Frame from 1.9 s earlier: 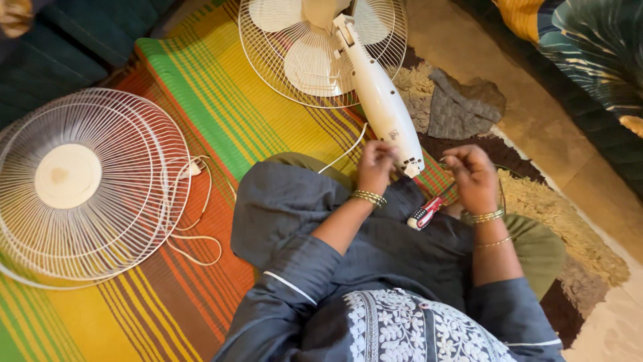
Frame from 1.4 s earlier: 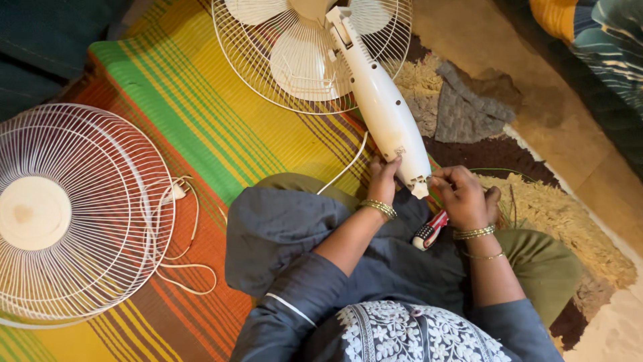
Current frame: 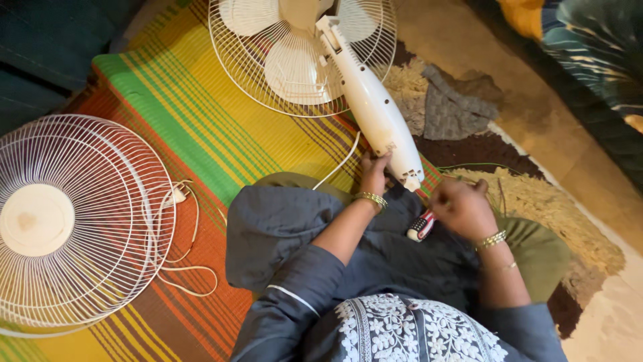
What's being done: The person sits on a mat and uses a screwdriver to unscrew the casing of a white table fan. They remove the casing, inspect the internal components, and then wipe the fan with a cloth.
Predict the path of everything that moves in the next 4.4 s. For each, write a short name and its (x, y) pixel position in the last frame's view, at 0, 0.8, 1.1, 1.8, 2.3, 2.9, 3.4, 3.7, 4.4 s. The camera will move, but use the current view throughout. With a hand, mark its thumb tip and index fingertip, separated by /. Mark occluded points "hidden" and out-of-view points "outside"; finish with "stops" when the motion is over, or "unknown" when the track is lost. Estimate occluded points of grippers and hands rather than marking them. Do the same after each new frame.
red and white handled screwdriver: (424, 222) (437, 205) (505, 168) (535, 198) (472, 199) (464, 199) (453, 197) (440, 196) (434, 181)
left hand: (388, 154)/(374, 147) (388, 146)/(375, 136) (389, 147)/(379, 136) (389, 147)/(368, 136) (398, 148)/(361, 133) (403, 152)/(362, 138) (404, 154)/(366, 141) (403, 155)/(369, 140) (412, 168)/(382, 139)
right hand: (435, 205)/(440, 203) (420, 232)/(409, 223) (501, 178)/(496, 168) (560, 224)/(576, 213) (487, 217)/(488, 205) (483, 221)/(479, 206) (477, 216)/(467, 201) (449, 210)/(452, 192) (434, 196)/(444, 170)

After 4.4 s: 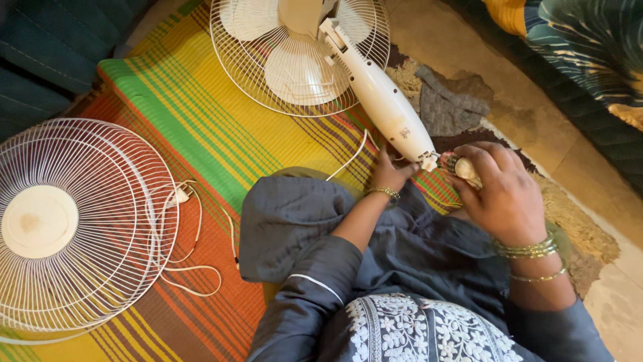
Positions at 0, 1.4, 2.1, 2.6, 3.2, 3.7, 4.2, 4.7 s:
white table fan: (348, 54) (344, 57) (347, 54) (356, 47) (355, 47) (343, 55) (343, 59) (355, 66)
red and white handled screwdriver: (452, 163) (449, 167) (465, 179) (488, 151) (504, 148) (476, 183) (456, 179) (458, 169)
left hand: (416, 166)/(385, 139) (398, 168)/(398, 166) (401, 162)/(388, 149) (409, 131)/(380, 122) (405, 101)/(396, 93) (376, 115)/(386, 112) (371, 119)/(370, 121) (444, 189)/(441, 169)
right hand: (451, 180)/(460, 153) (435, 172)/(461, 159) (457, 203)/(482, 188) (490, 176)/(497, 160) (506, 174)/(522, 160) (478, 208)/(480, 182) (437, 181)/(475, 187) (439, 165)/(473, 184)

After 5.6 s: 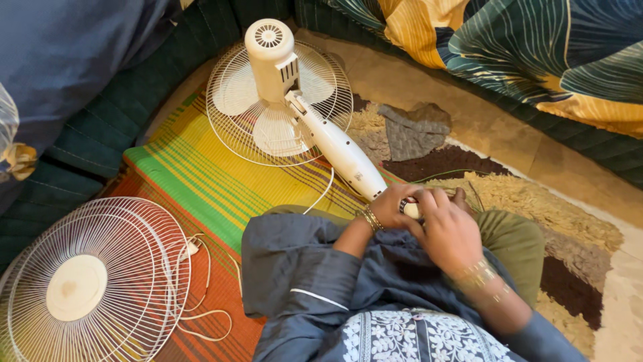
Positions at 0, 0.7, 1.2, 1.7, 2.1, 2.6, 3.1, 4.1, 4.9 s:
red and white handled screwdriver: (406, 206) (411, 209) (418, 205) (416, 203) (422, 205) (422, 197) (429, 192) (428, 184) (424, 185)
left hand: (423, 225)/(426, 192) (430, 223)/(426, 188) (428, 221)/(432, 194) (426, 221)/(428, 198) (434, 210)/(428, 200) (431, 202)/(430, 181) (427, 197)/(422, 179) (418, 192)/(432, 159) (418, 188)/(427, 168)
right hand: (406, 218)/(418, 197) (423, 227)/(420, 206) (425, 225)/(415, 205) (409, 218)/(421, 199) (416, 208)/(435, 202) (416, 205)/(441, 208) (422, 194)/(447, 195) (422, 194)/(444, 192) (415, 198)/(437, 174)

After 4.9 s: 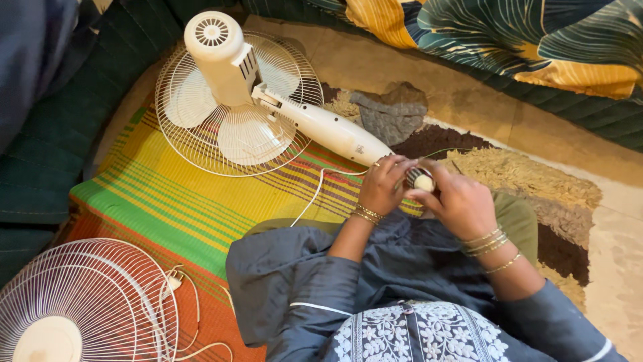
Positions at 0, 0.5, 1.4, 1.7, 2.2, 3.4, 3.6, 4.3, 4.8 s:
white table fan: (283, 107) (285, 105) (290, 104) (295, 98) (291, 95) (296, 116) (299, 135) stops
red and white handled screwdriver: (415, 177) (408, 163) (425, 158) (431, 136) (441, 128) (451, 140) (458, 147) (466, 148) (462, 158)
left hand: (408, 179)/(415, 158) (392, 174)/(405, 140) (366, 159)/(364, 127) (369, 159)/(367, 129) (368, 161)/(371, 135) (329, 146)/(334, 120) (334, 161)/(338, 134) stops
right hand: (409, 194)/(427, 164) (447, 211)/(450, 206) (418, 167)/(453, 170) (421, 138)/(442, 112) (433, 131)/(457, 119) (459, 122)/(470, 130) (464, 125)/(478, 133) (475, 129)/(495, 124) (475, 147)/(500, 146)

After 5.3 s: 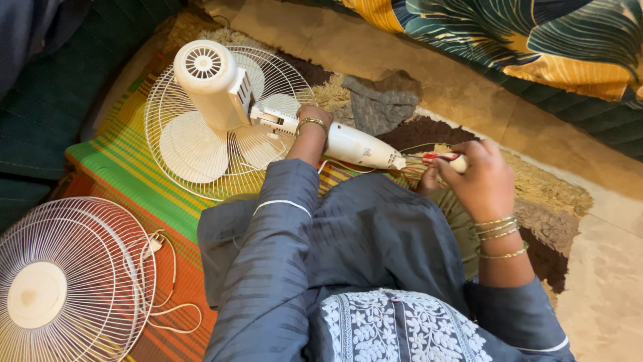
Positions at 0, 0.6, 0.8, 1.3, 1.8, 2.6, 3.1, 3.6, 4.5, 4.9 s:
red and white handled screwdriver: (434, 159) (432, 197) (428, 193) (428, 187) (422, 184) (417, 176) (409, 176) (415, 181) (417, 174) (423, 179)
right hand: (438, 162)/(456, 153) (444, 209)/(461, 202) (436, 206)/(454, 199) (436, 200)/(451, 191) (430, 196)/(443, 187) (427, 192)/(431, 174) (425, 192)/(427, 171) (412, 186)/(446, 201) (426, 194)/(421, 177) (417, 180)/(448, 191)

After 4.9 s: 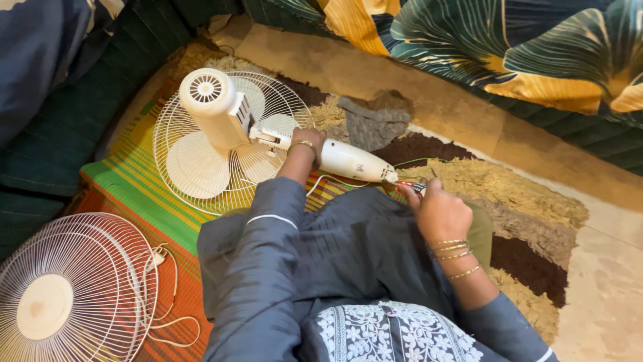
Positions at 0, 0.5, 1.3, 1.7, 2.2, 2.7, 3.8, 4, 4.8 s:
red and white handled screwdriver: (408, 187) (413, 193) (413, 202) (417, 193) (421, 207) (424, 201) (422, 202) (420, 206) (417, 209)
left hand: (313, 166)/(320, 138) (401, 189)/(404, 184) (423, 206)/(427, 193) (424, 200)/(430, 188) (433, 219)/(435, 189) (421, 214)/(428, 186) (417, 208)/(421, 192) (417, 207)/(424, 190) (411, 212)/(424, 194)
right hand: (402, 189)/(432, 199) (411, 201)/(431, 194) (420, 199)/(439, 214) (421, 209)/(430, 192) (428, 224)/(423, 206) (420, 199)/(441, 199) (426, 196)/(447, 211) (419, 226)/(428, 196) (415, 233)/(423, 200)

